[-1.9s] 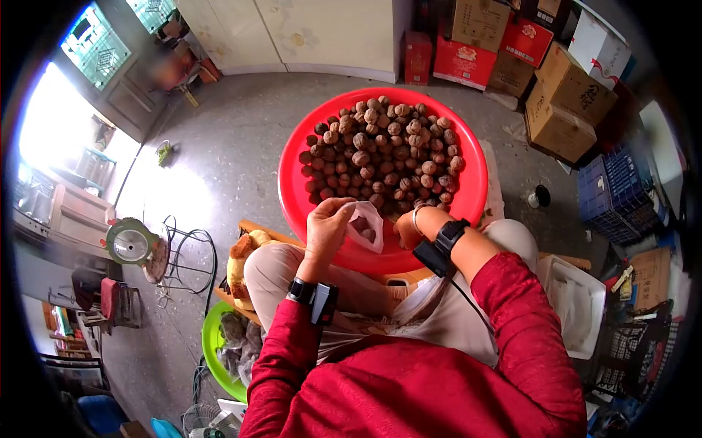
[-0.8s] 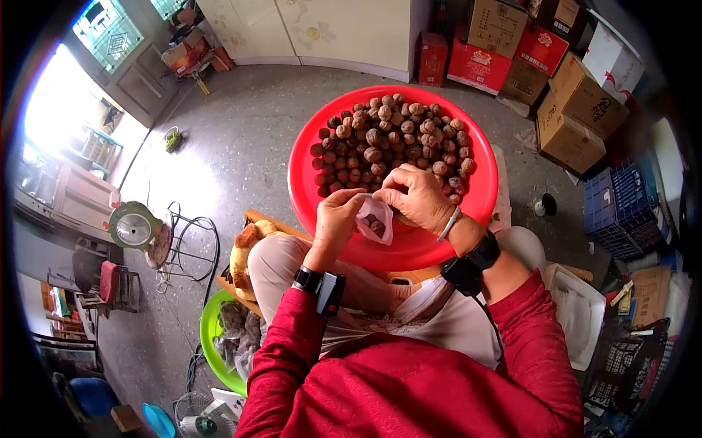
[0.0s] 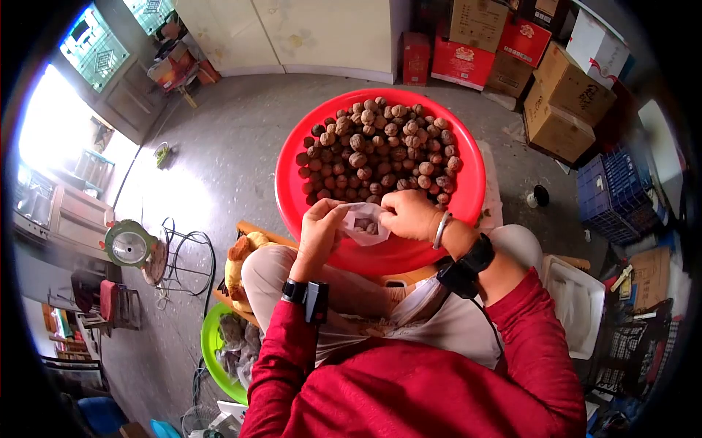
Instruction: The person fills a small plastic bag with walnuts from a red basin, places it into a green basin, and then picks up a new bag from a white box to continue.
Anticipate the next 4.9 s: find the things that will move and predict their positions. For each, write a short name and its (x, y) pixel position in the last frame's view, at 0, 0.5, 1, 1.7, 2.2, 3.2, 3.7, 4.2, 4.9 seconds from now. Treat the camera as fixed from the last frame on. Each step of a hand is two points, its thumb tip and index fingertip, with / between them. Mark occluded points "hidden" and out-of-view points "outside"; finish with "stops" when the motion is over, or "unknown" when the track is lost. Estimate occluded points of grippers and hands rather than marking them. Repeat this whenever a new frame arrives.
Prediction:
small clear plastic bag: (365, 224) (375, 236) (373, 232) (372, 227) (373, 227) (374, 227) (372, 228) (372, 222) (385, 231)
brown walnut: hidden hidden hidden hidden hidden (414, 165) (367, 215) hidden hidden
left hand: (342, 203)/(346, 208) (359, 220)/(355, 218) (357, 209)/(357, 209) (356, 204)/(353, 206) (355, 201)/(354, 204) (356, 204)/(356, 203) (354, 202)/(354, 203) (351, 202)/(352, 207) (367, 224)/(362, 223)
right hand: (382, 213)/(384, 212) (387, 232)/(400, 230) (445, 167)/(446, 161) (423, 178)/(424, 174) (404, 166)/(409, 158) (416, 161)/(420, 156) (379, 206)/(381, 185) (392, 212)/(396, 212) (402, 212)/(409, 209)

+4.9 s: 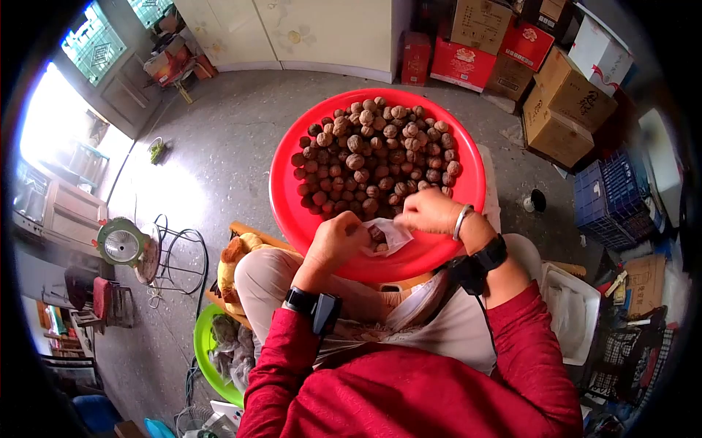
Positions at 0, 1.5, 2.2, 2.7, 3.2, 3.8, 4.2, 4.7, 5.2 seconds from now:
brown walnut: hidden hidden hidden hidden (395, 181) (375, 203) hidden hidden hidden
left hand: (364, 230)/(359, 228) (357, 213)/(358, 213) stops
right hand: (400, 218)/(408, 215) (398, 189)/(399, 173) (408, 184)/(409, 179) (405, 187)/(403, 182) (395, 184)/(397, 170) (382, 210)/(377, 186) (402, 172)/(409, 164) (406, 142)/(413, 119) (413, 121)/(417, 111)

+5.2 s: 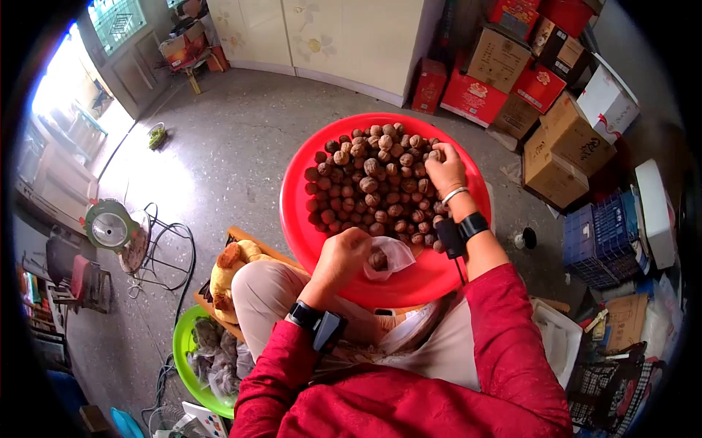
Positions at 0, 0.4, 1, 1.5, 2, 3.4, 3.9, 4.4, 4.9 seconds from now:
small clear plastic bag: (386, 257) (386, 258) (385, 259) (383, 255) (383, 256) (384, 257) (384, 258) (375, 266) (383, 258)
brown walnut: (437, 157) (441, 183) (423, 207) hidden hidden hidden hidden hidden hidden
right hand: (431, 153)/(436, 143) (449, 172)/(441, 178) (425, 199)/(423, 199) (399, 218)/(407, 215) (416, 212)/(416, 208) (451, 185)/(453, 186) (387, 189)/(399, 161) (365, 181)/(363, 155) (399, 149)/(393, 146)

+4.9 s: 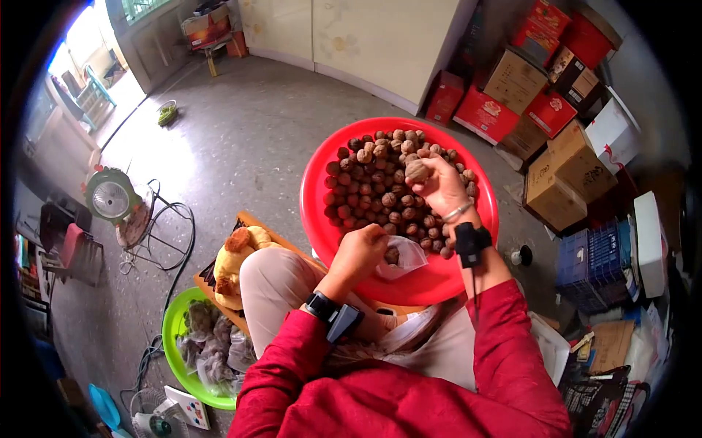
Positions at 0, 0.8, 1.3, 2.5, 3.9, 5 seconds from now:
brown walnut: (416, 172) (446, 206) (436, 216) hidden hidden hidden
brown walnut: hidden (456, 229) (463, 231) (439, 223) hidden hidden
right hand: (426, 155)/(421, 151) (460, 196)/(449, 198) (441, 222)/(446, 205) (435, 222)/(436, 210) (417, 255)/(417, 248) (418, 250)/(414, 247)

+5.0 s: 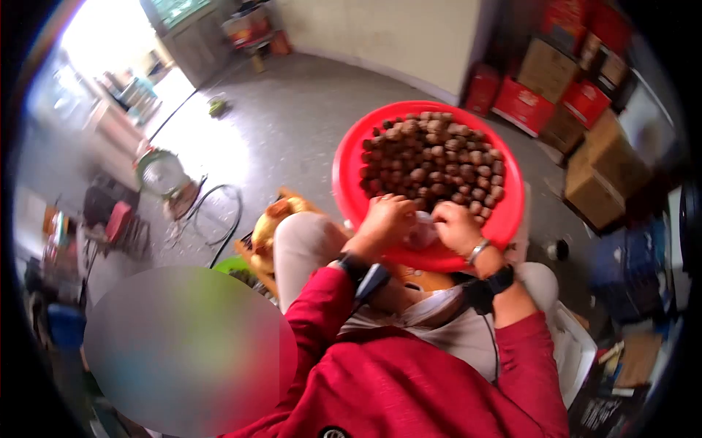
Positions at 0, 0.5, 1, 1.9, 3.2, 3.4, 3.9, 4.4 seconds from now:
small clear plastic bag: (420, 230) (410, 203) (216, 260) (209, 338) (219, 337) (222, 337) (224, 337) (219, 313)
left hand: (414, 217)/(408, 213) (394, 191)/(392, 187) (186, 256)/(184, 255) (205, 355)/(205, 355) (219, 340)/(206, 335) (235, 341)/(218, 331) (242, 345)/(219, 332) (229, 324)/(214, 316)
right hand: (440, 218)/(437, 215) (435, 208)/(439, 207) (438, 221)/(440, 217) (438, 224)/(440, 222) (443, 223)/(446, 222) (446, 223)/(449, 222) (447, 224)/(450, 223) (439, 225)/(440, 223)

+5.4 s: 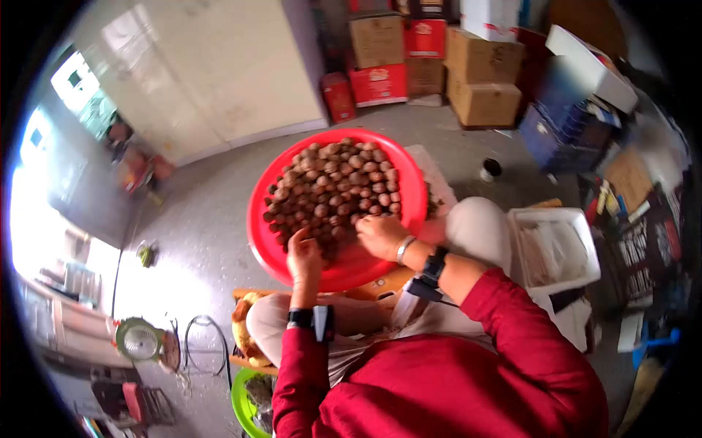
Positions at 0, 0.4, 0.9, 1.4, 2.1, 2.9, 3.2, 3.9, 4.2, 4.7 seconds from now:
small clear plastic bag: hidden hidden hidden (552, 251) (563, 243) (331, 247) (318, 243) (331, 248) (333, 251) (335, 244)
left hand: (311, 237)/(303, 227) (313, 240)/(308, 231) (317, 241)/(317, 234) (318, 243)/(319, 236) (323, 242)/(324, 235) (322, 244)/(324, 246) (314, 240)/(319, 245) (323, 238)/(325, 243) (322, 239)/(327, 243) (319, 240)/(319, 242)
right hand: (361, 232)/(364, 229) (446, 175)/(449, 175) (546, 242)/(553, 239) (555, 243)/(555, 239) (561, 201)/(563, 214) (307, 213)/(314, 215) (308, 219)/(311, 224) (322, 241)/(325, 240) (327, 239)/(330, 237) (344, 213)/(351, 211)

